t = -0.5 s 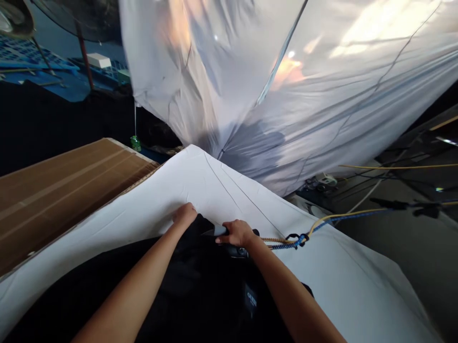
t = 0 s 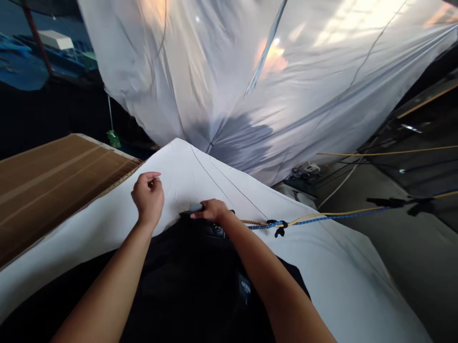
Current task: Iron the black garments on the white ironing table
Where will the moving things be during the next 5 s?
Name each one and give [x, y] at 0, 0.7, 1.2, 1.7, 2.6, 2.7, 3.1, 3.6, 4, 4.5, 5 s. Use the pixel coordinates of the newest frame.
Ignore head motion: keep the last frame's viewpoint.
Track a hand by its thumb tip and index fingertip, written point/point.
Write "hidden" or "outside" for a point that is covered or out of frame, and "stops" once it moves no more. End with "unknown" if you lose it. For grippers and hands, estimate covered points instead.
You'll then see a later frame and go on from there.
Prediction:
black steam iron with grey handle: [208, 221] [235, 232] [254, 243] [271, 254] [231, 235] [230, 236] [215, 231] [229, 239] [233, 241] [253, 255] [294, 273]
black jacket: [190, 286] [198, 285] [203, 287] [202, 287] [192, 283] [192, 283] [192, 280] [198, 283] stops
left hand: [156, 179]/[159, 173] [186, 211]/[187, 214] [186, 210]/[186, 213] [189, 210]/[186, 213] [184, 219]/[182, 220] [184, 217]/[181, 218] [184, 213]/[181, 217] [184, 210]/[182, 214] stops
right hand: [190, 215]/[201, 211] [221, 226]/[229, 223] [239, 241]/[244, 235] [258, 249]/[262, 246] [220, 236]/[227, 229] [218, 237]/[226, 231] [201, 232]/[213, 225] [215, 238]/[225, 232] [220, 243]/[228, 234] [240, 254]/[246, 244] [289, 273]/[288, 264]

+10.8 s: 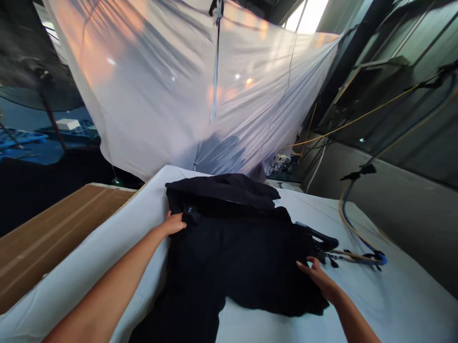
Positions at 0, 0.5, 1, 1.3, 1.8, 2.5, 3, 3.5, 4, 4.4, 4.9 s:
black jacket: [233, 252] [228, 266] [216, 262] [220, 256] [214, 253] [229, 237] [232, 225] [231, 236] [233, 237] [221, 233] [221, 233]
left hand: [183, 225]/[187, 219] [166, 231]/[167, 221] [159, 214]/[160, 211] [175, 216]/[177, 212] [222, 260]/[222, 239] [224, 220]/[232, 208] [221, 204]/[224, 197] [231, 242]/[240, 229] [217, 213]/[219, 210] [218, 212]/[215, 199] [198, 214]/[193, 203]

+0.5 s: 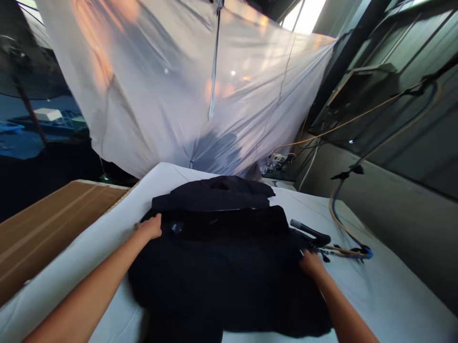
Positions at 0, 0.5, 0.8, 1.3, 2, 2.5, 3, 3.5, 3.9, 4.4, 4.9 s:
black jacket: [225, 262] [214, 259] [218, 254] [212, 251] [227, 235] [230, 222] [230, 233] [232, 234] [219, 231] stops
left hand: [163, 230]/[164, 220] [156, 213]/[157, 210] [173, 215]/[175, 210] [221, 258]/[220, 236] [222, 218]/[230, 206] [219, 202]/[221, 194] [230, 240]/[238, 227] [215, 211]/[217, 208] [216, 210]/[212, 197] [195, 212]/[191, 201] [202, 218]/[201, 208]

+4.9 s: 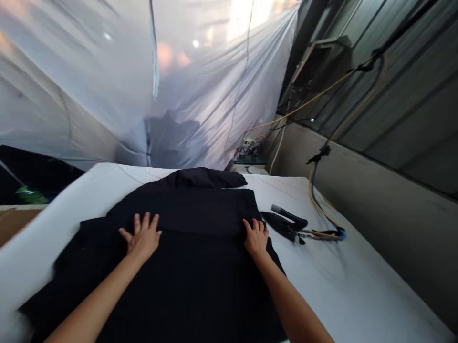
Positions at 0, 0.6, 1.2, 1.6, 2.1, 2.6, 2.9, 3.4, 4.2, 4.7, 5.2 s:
black jacket: [172, 257] [179, 251] [182, 249] [184, 242] [178, 250] [170, 246] [186, 254] stops
left hand: [160, 230]/[159, 216] [214, 258]/[223, 243] [241, 259]/[242, 241] [249, 257]/[250, 241] [259, 259]/[260, 245] [256, 279]/[257, 258] [249, 297]/[250, 270] [222, 280]/[221, 256] [214, 236]/[213, 227] [216, 239]/[209, 220] [208, 216]/[207, 200]
right hand: [250, 235]/[245, 220] [271, 246]/[266, 241] [268, 249]/[268, 246] [268, 234]/[266, 236] [281, 265]/[281, 270] [288, 286]/[284, 275] [282, 298]/[279, 282] [260, 263]/[259, 246] [247, 224]/[243, 216] [263, 211]/[266, 199] [274, 208]/[279, 210]

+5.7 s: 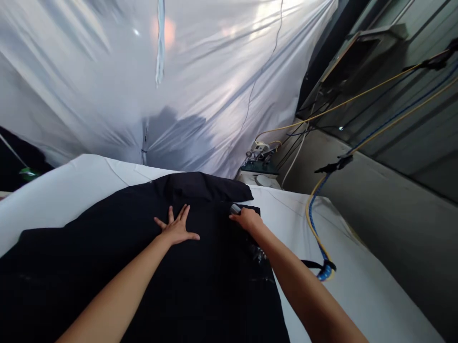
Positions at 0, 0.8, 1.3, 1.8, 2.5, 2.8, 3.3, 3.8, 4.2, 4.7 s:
black steam iron with grey handle: [247, 233] [265, 236] [203, 223] [132, 229] [134, 242] [153, 282] [104, 275] [77, 272] [147, 274] [187, 297]
left hand: [198, 235]/[188, 205] [153, 235]/[157, 223] [141, 257]/[127, 226] [37, 226]/[36, 219] [64, 262]/[79, 242] [57, 274]/[74, 259] [22, 259]/[39, 250] [21, 259]/[41, 247] [26, 267]/[54, 251] [99, 280]/[113, 262]
right hand: [230, 216]/[240, 216] [248, 219]/[255, 218] [192, 203]/[207, 205] [125, 220]/[151, 214] [126, 232]/[154, 226] [143, 281]/[165, 269] [96, 268]/[129, 257] [59, 268]/[104, 251] [137, 268]/[166, 254] [173, 291]/[195, 274]

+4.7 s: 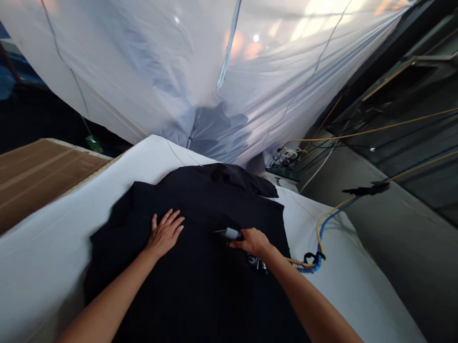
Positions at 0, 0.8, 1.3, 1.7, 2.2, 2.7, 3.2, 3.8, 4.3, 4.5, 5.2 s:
black steam iron with grey handle: [243, 248] [281, 258] [300, 261] [274, 260] [281, 268] [271, 272] [273, 264] [230, 250] [178, 231] [204, 240] [308, 284]
left hand: [181, 226]/[185, 218] [219, 245]/[222, 225] [218, 244]/[218, 223] [226, 251]/[216, 227] [242, 306]/[226, 262] [230, 319]/[205, 272] [209, 278]/[203, 249] [200, 290]/[178, 245] [183, 284]/[162, 263] [180, 290]/[160, 264] [208, 315]/[186, 280]
right hand: [231, 243]/[241, 239] [270, 253]/[277, 251] [289, 253]/[295, 253] [264, 257]/[268, 249] [276, 271]/[276, 259] [263, 273]/[265, 259] [266, 269]/[265, 251] [219, 255]/[227, 241] [158, 235]/[174, 221] [185, 246]/[199, 230] [295, 275]/[300, 272]

